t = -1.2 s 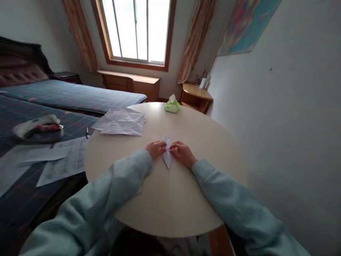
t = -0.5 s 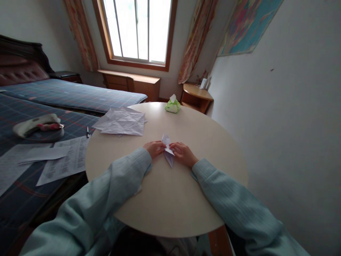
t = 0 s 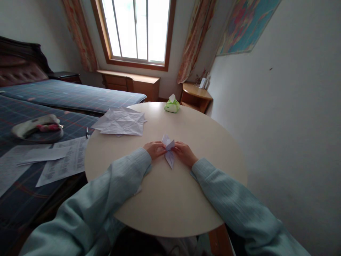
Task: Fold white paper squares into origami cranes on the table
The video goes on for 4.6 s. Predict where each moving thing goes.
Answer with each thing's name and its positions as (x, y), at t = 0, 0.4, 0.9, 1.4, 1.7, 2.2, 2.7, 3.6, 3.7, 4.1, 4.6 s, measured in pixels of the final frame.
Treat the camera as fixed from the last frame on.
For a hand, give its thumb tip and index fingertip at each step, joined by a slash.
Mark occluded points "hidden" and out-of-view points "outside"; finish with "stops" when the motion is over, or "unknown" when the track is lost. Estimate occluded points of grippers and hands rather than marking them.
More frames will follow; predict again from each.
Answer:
white origami paper crane: (169, 151) (169, 153) (168, 154) (169, 154) (170, 152) (171, 149) (170, 140) (168, 140) (168, 140) (170, 141) (171, 143)
left hand: (166, 151)/(167, 149) (166, 148)/(167, 144) (166, 149)/(166, 145) (168, 149)/(165, 136) (170, 148)/(165, 134) (171, 149)/(172, 140) (168, 145)/(170, 138) (168, 145)/(168, 141) (168, 145)/(168, 141) (168, 146)/(170, 142) (170, 148)/(172, 143)
right hand: (171, 149)/(168, 150) (171, 149)/(171, 147) (171, 149)/(170, 144) (171, 148)/(179, 136) (173, 145)/(178, 141) (176, 142)/(180, 143) (173, 146)/(172, 137) (174, 146)/(171, 142) (174, 146)/(171, 143) (173, 146)/(172, 145) (174, 147)/(173, 145)

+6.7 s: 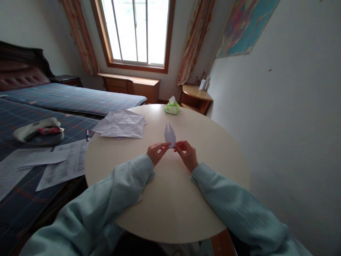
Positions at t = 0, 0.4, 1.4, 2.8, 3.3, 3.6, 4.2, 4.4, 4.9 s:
white origami paper crane: (170, 137) (171, 139) (170, 146) (171, 147) (171, 147) (170, 154) stops

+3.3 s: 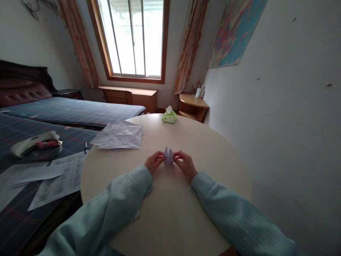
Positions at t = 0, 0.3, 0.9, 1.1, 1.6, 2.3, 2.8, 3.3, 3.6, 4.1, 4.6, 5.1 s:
white origami paper crane: (168, 157) (168, 164) (169, 164) (167, 164) (166, 164) (166, 162) (166, 162) (171, 165) (170, 166) (173, 172) (175, 168) (173, 168)

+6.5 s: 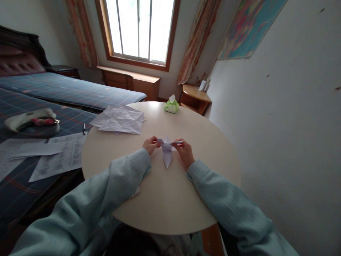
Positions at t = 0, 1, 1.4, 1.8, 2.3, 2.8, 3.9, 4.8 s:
white origami paper crane: (167, 150) (167, 151) (166, 145) (166, 144) (167, 146) (167, 151) (167, 153) (171, 144)
left hand: (164, 143)/(158, 142) (161, 143)/(160, 141) (163, 151)/(163, 138) (166, 152)/(166, 139) (166, 155)/(166, 145) (163, 154)/(167, 142) (166, 146)/(164, 146) (164, 143)/(164, 144)
right hand: (173, 144)/(173, 143) (173, 144)/(173, 145) (175, 143)/(175, 142) (172, 146)/(171, 146) (170, 147)/(171, 147) (174, 145)/(173, 145) (172, 146)/(171, 147) (179, 140)/(181, 140)

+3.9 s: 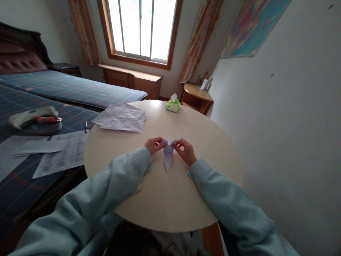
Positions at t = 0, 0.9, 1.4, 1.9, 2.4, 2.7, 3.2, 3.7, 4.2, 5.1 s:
white origami paper crane: (168, 151) (173, 143) (167, 150) (167, 152) (176, 141) (172, 140) (169, 136) (171, 137) (171, 138) (171, 140)
left hand: (167, 145)/(166, 145) (166, 142)/(166, 143) (167, 141)/(168, 140) (169, 142)/(167, 140) (166, 143)/(165, 139) (169, 147)/(168, 138) (166, 140)/(161, 138) (168, 142)/(160, 141) (170, 148)/(165, 144) (168, 146)/(168, 146)
right hand: (174, 145)/(173, 146) (181, 139)/(183, 139) (174, 144)/(175, 144) (172, 146)/(172, 146) (185, 137)/(185, 139) (177, 142)/(178, 141) (176, 142)/(177, 140) (171, 146)/(170, 147) (171, 147)/(171, 147) (172, 145)/(170, 144)

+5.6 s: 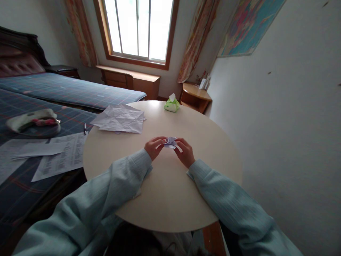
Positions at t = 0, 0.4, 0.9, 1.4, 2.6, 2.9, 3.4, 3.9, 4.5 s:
left hand: (166, 144)/(167, 146) (166, 144)/(164, 140) (165, 146)/(165, 148) (169, 147)/(166, 149) (168, 146)/(168, 138) (166, 143)/(167, 139) (165, 145)/(163, 146) (169, 146)/(168, 144) (168, 145)/(166, 145)
right hand: (173, 146)/(171, 145) (172, 145)/(175, 139) (170, 148)/(173, 149) (170, 147)/(172, 150) (173, 144)/(171, 145) (172, 144)/(171, 145) (172, 146)/(171, 148) (172, 147)/(173, 151) (171, 148)/(172, 151)

